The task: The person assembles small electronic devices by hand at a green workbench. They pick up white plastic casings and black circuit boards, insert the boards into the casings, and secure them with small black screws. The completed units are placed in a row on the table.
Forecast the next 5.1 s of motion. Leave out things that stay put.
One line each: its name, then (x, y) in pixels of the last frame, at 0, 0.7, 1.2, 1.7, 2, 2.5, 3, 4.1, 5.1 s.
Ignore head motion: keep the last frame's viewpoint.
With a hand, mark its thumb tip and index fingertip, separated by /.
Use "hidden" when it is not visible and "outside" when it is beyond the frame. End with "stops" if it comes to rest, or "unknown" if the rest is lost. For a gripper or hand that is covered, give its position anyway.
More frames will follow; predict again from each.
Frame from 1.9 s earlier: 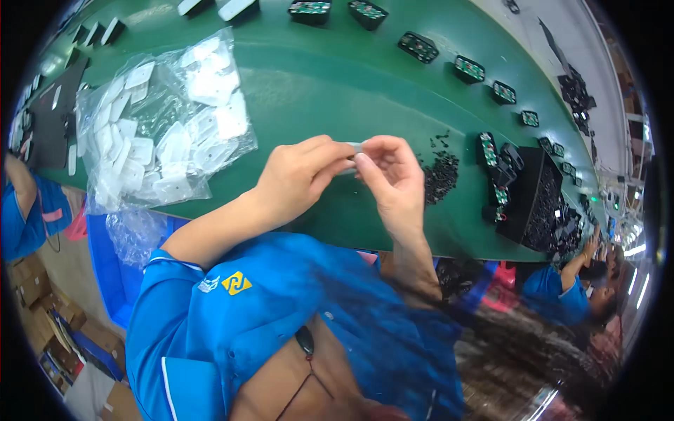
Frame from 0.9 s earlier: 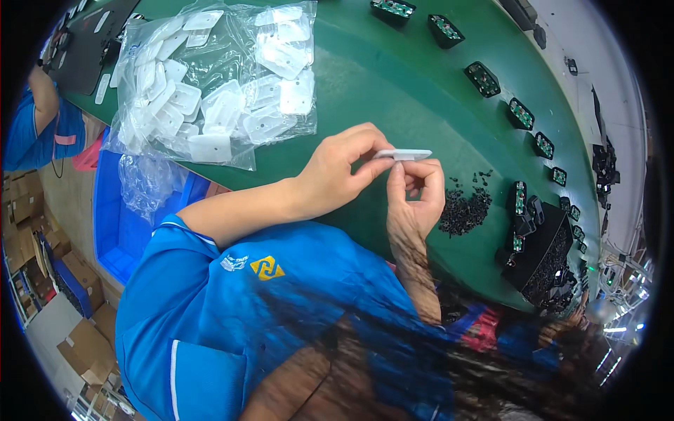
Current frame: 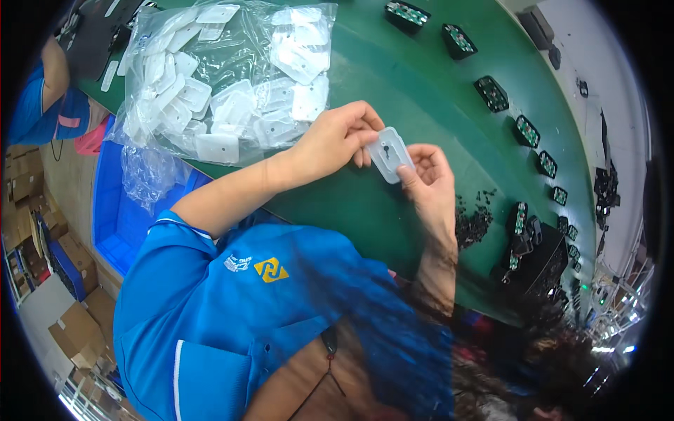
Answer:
white translucent plastic cover: (390, 155) (372, 136) (372, 136) (372, 136) (372, 136) (372, 136) (390, 133) hidden hidden
black housing with circuit board: (406, 15) (401, 57) (409, 157) (399, 185) (401, 187) (429, 165) (452, 163) (394, 143) (412, 144)
small black plastic pin: (386, 152) (369, 133) hidden hidden hidden hidden (392, 132) hidden hidden
left hand: (373, 134)/(377, 132) (376, 70)/(373, 44) (397, 160)/(415, 134) (382, 200)/(406, 158) (382, 211)/(412, 166) (394, 177)/(403, 123) (370, 152)/(396, 121) (352, 148)/(388, 134) (384, 162)/(403, 129)
right hand: (400, 162)/(409, 152) (394, 72)/(425, 40) (420, 164)/(435, 145) (414, 193)/(418, 186) (407, 188)/(427, 160) (449, 172)/(438, 149) (452, 180)/(468, 159) (409, 156)/(401, 128) (419, 150)/(418, 125)

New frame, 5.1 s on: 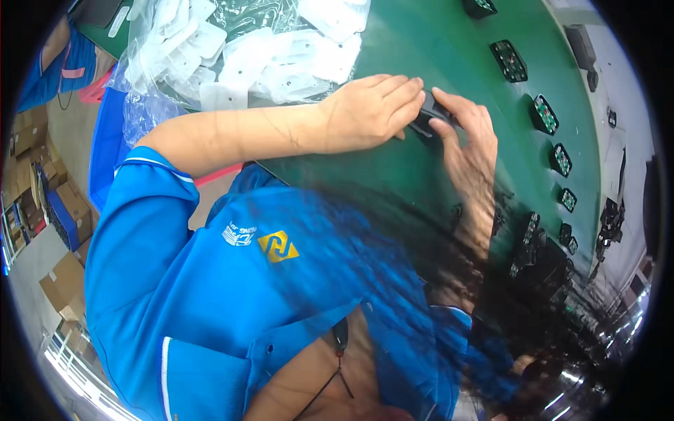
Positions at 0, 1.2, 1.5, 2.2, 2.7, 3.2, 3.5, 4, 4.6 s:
white translucent plastic cover: hidden hidden (457, 102) outside outside outside stops
black housing with circuit board: (429, 116) (440, 113) (455, 111) outside outside outside stops
small black plastic pin: hidden hidden hidden hidden hidden hidden hidden (506, 190) (490, 187)
left hand: (395, 131)/(421, 97) (412, 110)/(430, 85) (445, 92)/(437, 84) outside outside outside outside outside (321, 4)/outside
right hand: (436, 124)/(438, 96) (449, 106)/(452, 84) (469, 94)/(469, 75) (519, 155)/(511, 137) (537, 255)/(533, 237) (500, 204)/(506, 206) (502, 204)/(505, 207) (514, 192)/(513, 192) (501, 191)/(499, 189)

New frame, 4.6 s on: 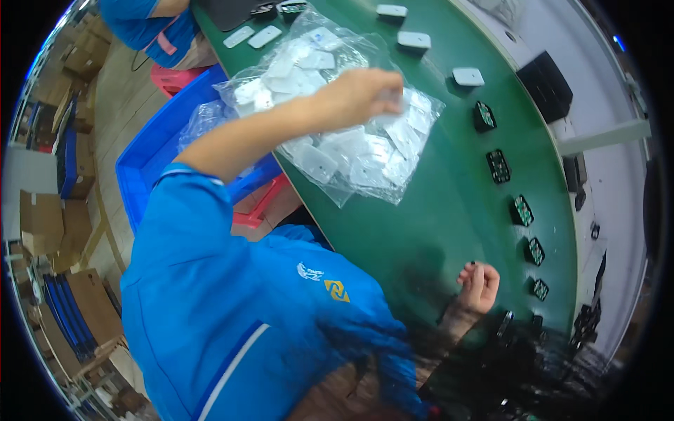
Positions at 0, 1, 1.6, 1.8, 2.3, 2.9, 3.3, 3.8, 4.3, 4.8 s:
white translucent plastic cover: (390, 102) (439, 239) (440, 248) (437, 247) (435, 262) (434, 263) (423, 226) (413, 252) (429, 247) (435, 251)
black housing with circuit board: (483, 116) (483, 116) (483, 116) (483, 116) (483, 116) (483, 116) (483, 116) (481, 158) (473, 270) (469, 263)
small black plastic pin: (472, 263) (442, 245) (435, 249) (432, 253) (429, 242) (426, 230) (424, 222) (429, 233) (433, 243) (437, 254)
left hand: (392, 112)/(390, 95) (432, 232)/(436, 230) (428, 252)/(432, 246) (427, 249)/(425, 244) (425, 265)/(427, 261) (429, 260)/(429, 259) (419, 212)/(421, 210) (420, 244)/(428, 234) (409, 257)/(435, 246) (412, 243)/(441, 235)
right hand: (480, 265)/(478, 265) (440, 252)/(446, 255) (431, 254)/(434, 263) (433, 258)/(437, 264) (427, 266)/(429, 272) (431, 266)/(436, 273) (481, 169)/(495, 165) (493, 159)/(496, 145) (466, 282)/(485, 268) (462, 278)/(481, 264)

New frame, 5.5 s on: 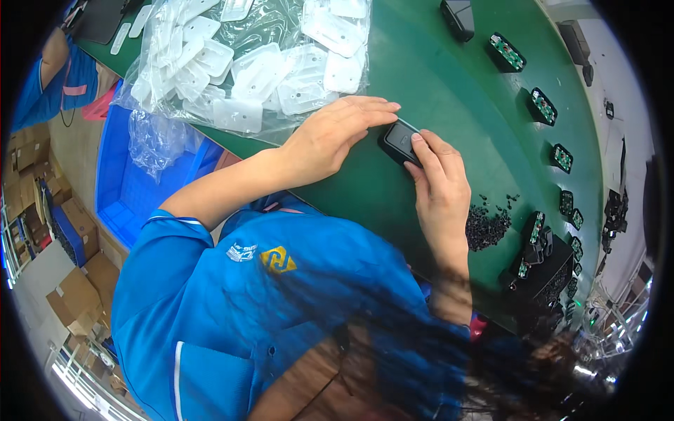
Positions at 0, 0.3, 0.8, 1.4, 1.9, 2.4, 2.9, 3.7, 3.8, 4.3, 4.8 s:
white translucent plastic cover: (401, 126) (394, 141) (420, 81) (445, 17) (439, 0) outside outside stops
white translucent plastic cover: (237, 7) (237, 7) (237, 7) (237, 7) (237, 7) (237, 7) (237, 7) (362, 63) (421, 164) (457, 222) (467, 202)
black housing with circuit board: (403, 143) (415, 142) (412, 148) (444, 22) (438, 7) outside outside stops
small black plastic pin: hidden hidden hidden hidden hidden hidden hidden (491, 197) (486, 198) (453, 205) (450, 197)
left hand: (361, 133)/(393, 118) (364, 130)/(397, 116) (375, 156)/(406, 144) (435, 11)/(422, 5) outside outside outside (360, 57)/(377, 31) (413, 143)/(430, 136) (444, 208)/(454, 204) (438, 198)/(446, 183)
right hand: (413, 166)/(417, 138) (425, 168)/(431, 141) (419, 173)/(419, 145) (495, 87)/(493, 75) (525, 168)/(520, 157) (502, 222)/(512, 217) (512, 222)/(515, 222) (494, 204)/(497, 202) (476, 203)/(483, 203) (456, 212)/(461, 208) (453, 207)/(460, 211)

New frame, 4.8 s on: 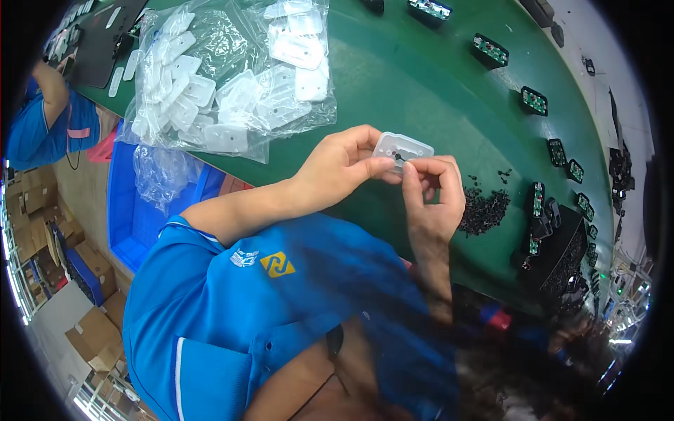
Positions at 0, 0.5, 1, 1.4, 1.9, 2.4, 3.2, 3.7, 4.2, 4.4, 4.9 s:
white translucent plastic cover: (403, 152) (407, 160) (402, 166) (369, 116) (379, 146) (398, 128) hidden hidden outside outside outside
black housing with circuit board: (372, 5) (372, 5) (372, 5) (372, 5) (382, 0) (467, 139) (401, 125) (404, 132) outside outside outside
small black plastic pin: (399, 158) (401, 163) (383, 137) (368, 118) hidden hidden hidden hidden hidden hidden hidden
left hand: (386, 161)/(394, 147) (392, 168)/(396, 161) (389, 170)/(392, 165) (352, 109)/(354, 104) (383, 132)/(387, 119) (376, 145)/(406, 119) (358, 127)/(389, 102) (372, 144)/(397, 114) outside outside outside
right hand: (405, 168)/(413, 170) (399, 168)/(407, 175) (401, 170)/(412, 171) (391, 94)/(409, 69) outside (471, 152)/(482, 131) (413, 141)/(416, 111) (414, 146)/(411, 117) (479, 111)/(478, 96) (495, 140)/(491, 126) (520, 196)/(527, 192)

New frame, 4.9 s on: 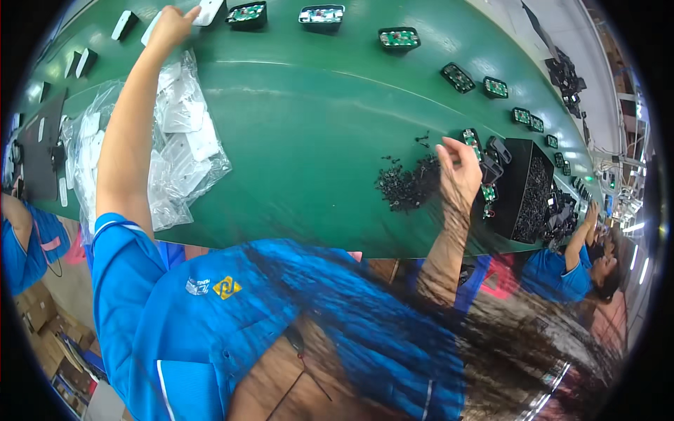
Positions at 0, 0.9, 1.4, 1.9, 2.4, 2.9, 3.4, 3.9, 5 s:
white translucent plastic cover: (209, 9) (179, 18) stops
white translucent plastic cover: hidden (103, 138) (116, 115) (308, 197) (313, 196) (299, 185) (319, 179) (320, 177) (287, 162)
black housing with circuit board: (216, 15) (188, 24) stops
black housing with circuit board: (246, 16) (246, 16) (246, 16) (246, 16) hidden hidden hidden hidden (225, 17)
small black plastic pin: hidden (430, 131) (376, 144) (357, 160) (334, 180) (304, 190) (316, 183) hidden (284, 161)
left hand: (193, 15)/(179, 25) (109, 149)/(98, 141) (111, 122)/(110, 118) (307, 199)/(320, 187) (297, 186)/(301, 166) (290, 187)/(292, 179) (307, 197)/(310, 185) (309, 194)/(306, 190) (270, 152)/(272, 148)
right hand: (438, 148)/(445, 141) (433, 135)/(434, 130) (378, 151)/(380, 140) (324, 193)/(326, 174) (338, 182)/(346, 179) (309, 196)/(317, 194) (318, 188)/(325, 190) (318, 189)/(329, 188) (239, 30)/(235, 6)

